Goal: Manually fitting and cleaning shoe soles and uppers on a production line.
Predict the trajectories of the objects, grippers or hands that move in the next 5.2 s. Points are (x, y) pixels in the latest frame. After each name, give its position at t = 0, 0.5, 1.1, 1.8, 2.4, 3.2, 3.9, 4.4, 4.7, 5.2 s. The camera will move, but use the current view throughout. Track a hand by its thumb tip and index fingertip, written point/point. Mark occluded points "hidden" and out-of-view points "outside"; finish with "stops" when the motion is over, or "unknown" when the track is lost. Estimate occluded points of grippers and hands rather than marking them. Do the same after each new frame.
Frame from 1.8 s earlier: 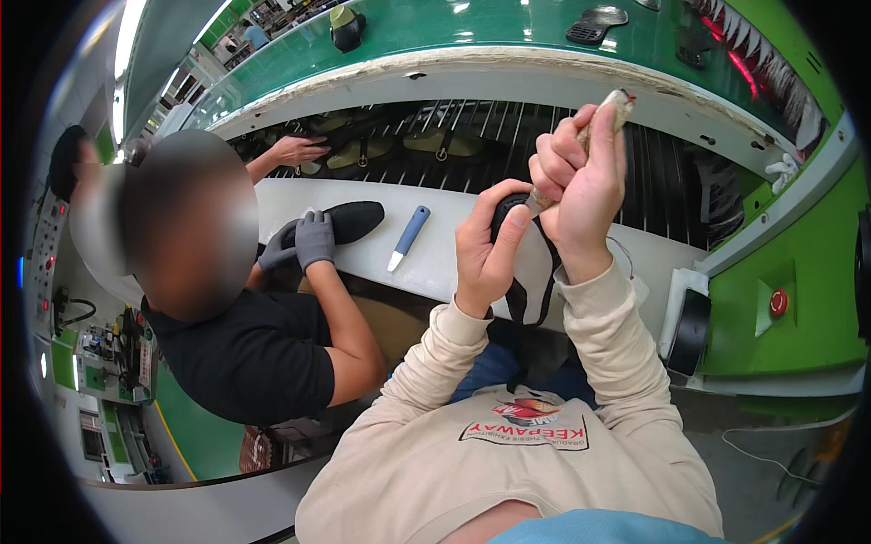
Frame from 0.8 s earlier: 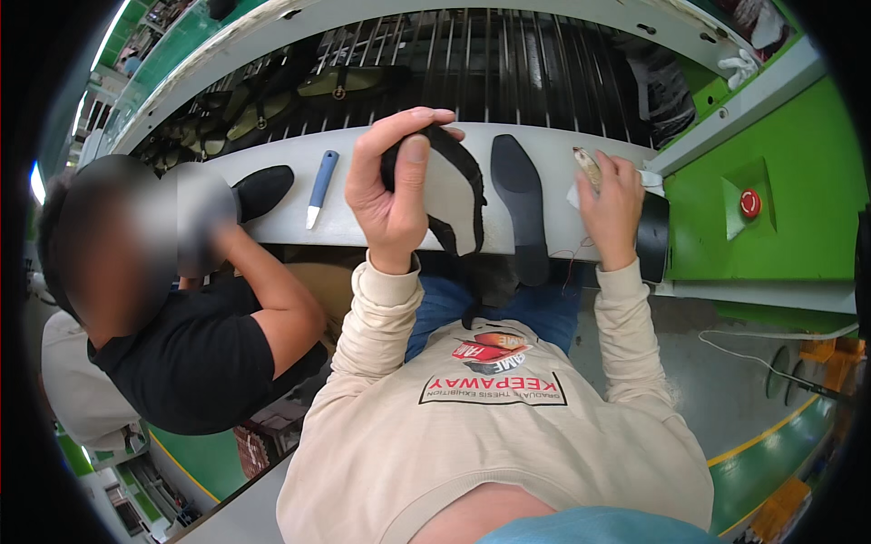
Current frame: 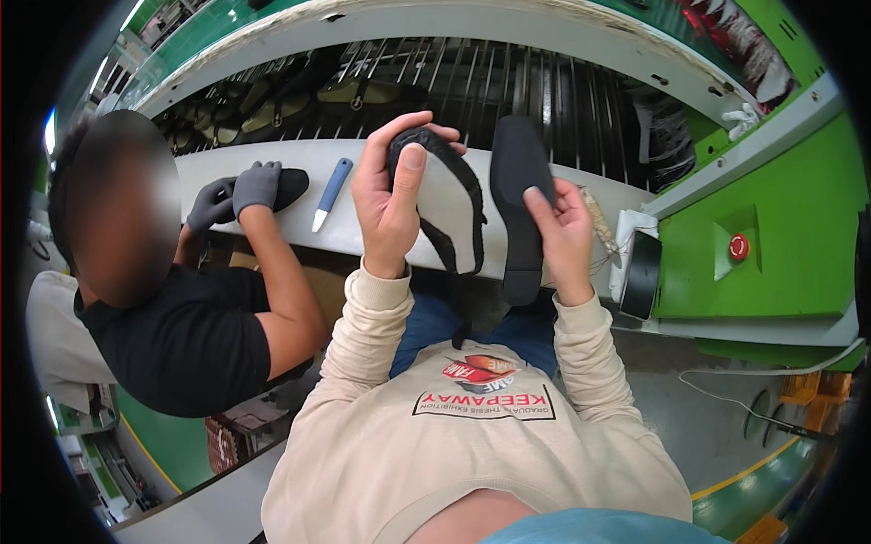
black and olive shoe upper on a last: (445, 201) (399, 198) (395, 197) (395, 192) (420, 144) (425, 148) (437, 170) (449, 177) (460, 180) (478, 216)
black shoe sole: (523, 204) (443, 227) (440, 225) (441, 222) (442, 226) (443, 225) (436, 232) (442, 237) (453, 231) (483, 240)
left hand: (411, 146)/(425, 115) (327, 172)/(435, 122) (320, 173)/(433, 125) (323, 167)/(433, 125) (415, 164)/(433, 126) (422, 166)/(439, 131) (442, 191)/(458, 150) (446, 197)/(470, 154) (450, 201)/(477, 161) (484, 227)/(495, 189)
right hand: (531, 192)/(535, 184) (471, 223)/(475, 219) (468, 220)/(472, 217) (466, 216)/(471, 213) (468, 219)/(473, 213) (471, 221)/(477, 218) (477, 208)/(482, 216) (475, 202)/(480, 211) (483, 203)/(491, 219) (499, 233)/(516, 257)

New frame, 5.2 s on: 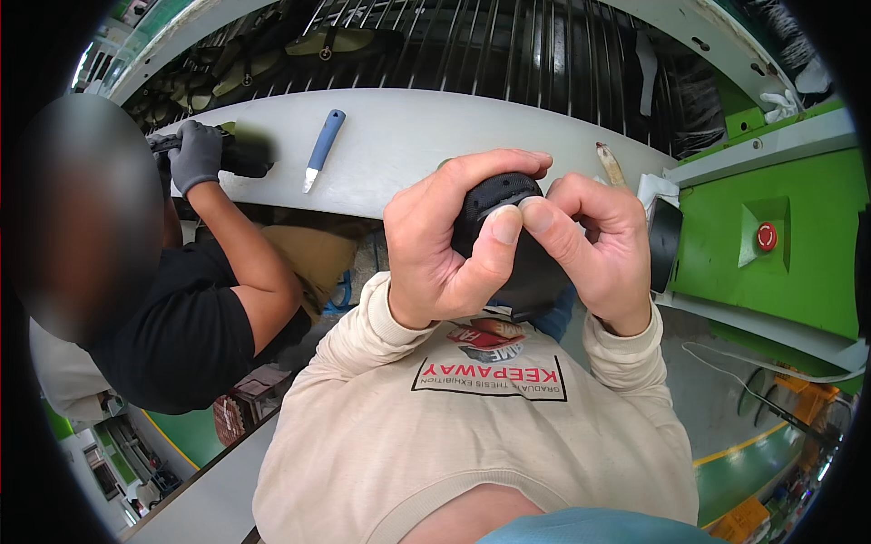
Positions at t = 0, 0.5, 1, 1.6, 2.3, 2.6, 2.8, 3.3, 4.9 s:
black and olive shoe upper on a last: (497, 189) (500, 194) (518, 238) (452, 188) (465, 186) (473, 194) (474, 132) (482, 211) (475, 237)
black shoe sole: (525, 262) (524, 267) (544, 280) (491, 160) (495, 148) (500, 157) (511, 193) (531, 235) (520, 258)
left hand: (507, 208)/(518, 154) (506, 225)/(523, 148) (535, 254)/(549, 186) (379, 97)/(458, 75) (408, 74)/(474, 73) (460, 106)/(467, 75) (495, 163)/(484, 104) (508, 218)/(502, 173) (504, 249)/(498, 184)
right hand: (523, 212)/(540, 237) (529, 213)/(542, 229) (540, 250)/(554, 262) (457, 131)/(479, 117) (470, 103)/(493, 98) (475, 120)/(499, 111) (494, 170)/(519, 148) (484, 259)/(521, 216) (513, 242)/(532, 222)

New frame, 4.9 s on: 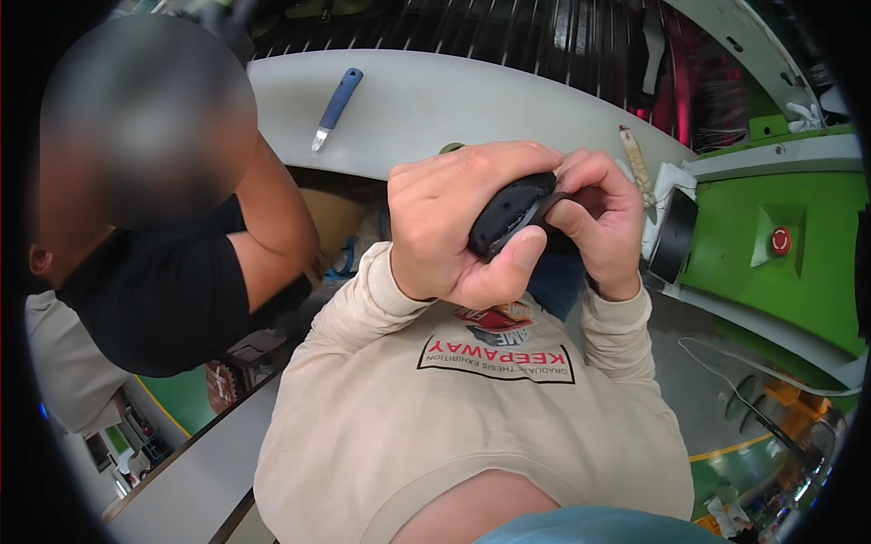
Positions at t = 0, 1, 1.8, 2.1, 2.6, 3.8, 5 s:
black and olive shoe upper on a last: (506, 207) (447, 175) (458, 177) (467, 181) (446, 179) (508, 105) (433, 65)
black shoe sole: (550, 234) (468, 216) (451, 223) (450, 236) (434, 222) (593, 214) (515, 138)
left hand: (540, 223)/(535, 152) (475, 215)/(454, 153) (440, 204)/(420, 155) (435, 221)/(415, 175) (347, 232)/(355, 185) (543, 149)/outside (360, 50)/(418, 1)
right hand: (541, 216)/(560, 196) (488, 205)/(516, 189) (457, 210)/(498, 197) (455, 223)/(510, 196) (494, 228)/(508, 197) (551, 268)/(633, 181) (466, 163)/(540, 97)

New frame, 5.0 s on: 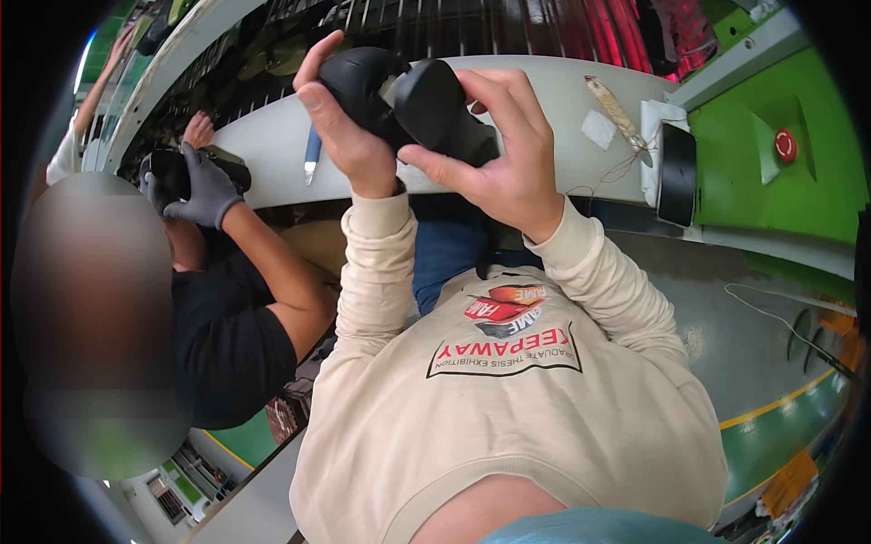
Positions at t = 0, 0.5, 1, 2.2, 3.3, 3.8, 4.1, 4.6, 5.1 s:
black and olive shoe upper on a last: (361, 84) (357, 71) (365, 88) (391, 188) (445, 148) (442, 152) (444, 151) (449, 144) (421, 142)
black shoe sole: (449, 120) (430, 106) (450, 129) (422, 209) (454, 182) (450, 188) (459, 185) (463, 180) (452, 149)
left hand: (292, 95)/(333, 38) (278, 101)/(304, 42) (406, 92)/(363, 57) (372, 214)/(359, 190) (416, 176)/(408, 157) (426, 180)/(416, 164) (423, 182)/(412, 171) (422, 173)/(391, 152) (456, 173)/(415, 140)
right hand: (416, 156)/(454, 76) (403, 138)/(433, 67) (411, 159)/(435, 84) (414, 219)/(393, 188) (489, 166)/(495, 144) (467, 160)/(474, 144) (504, 151)/(499, 136) (511, 144)/(499, 124) (505, 172)/(515, 133)

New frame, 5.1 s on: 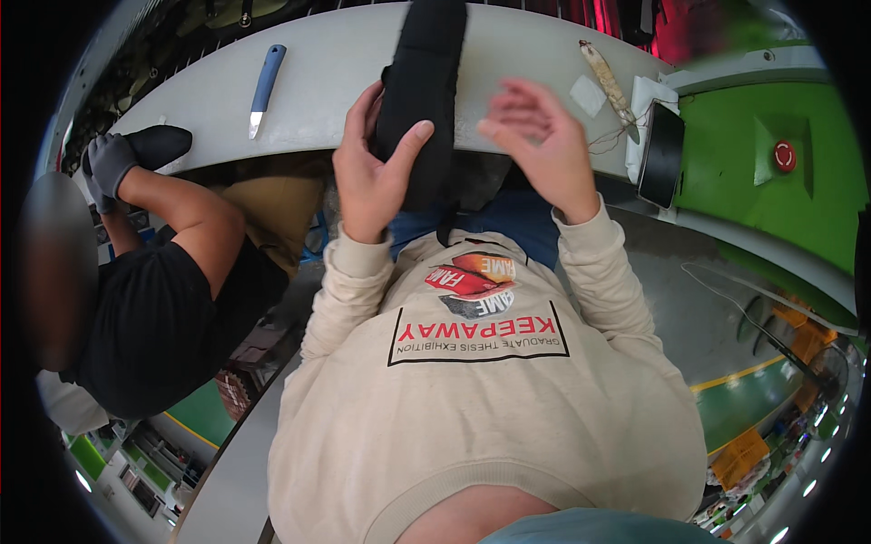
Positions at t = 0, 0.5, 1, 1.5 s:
black and olive shoe upper on a last: (388, 88) (462, 95) stops
black shoe sole: (423, 98) (460, 130) stops
left hand: (426, 125)/(380, 86) (439, 146)/(423, 97) (440, 138)/(433, 103) (437, 136)/(432, 105)
right hand: (484, 128)/(498, 88) (483, 121)/(490, 71) (490, 114)/(506, 77) (517, 111)/(526, 68)

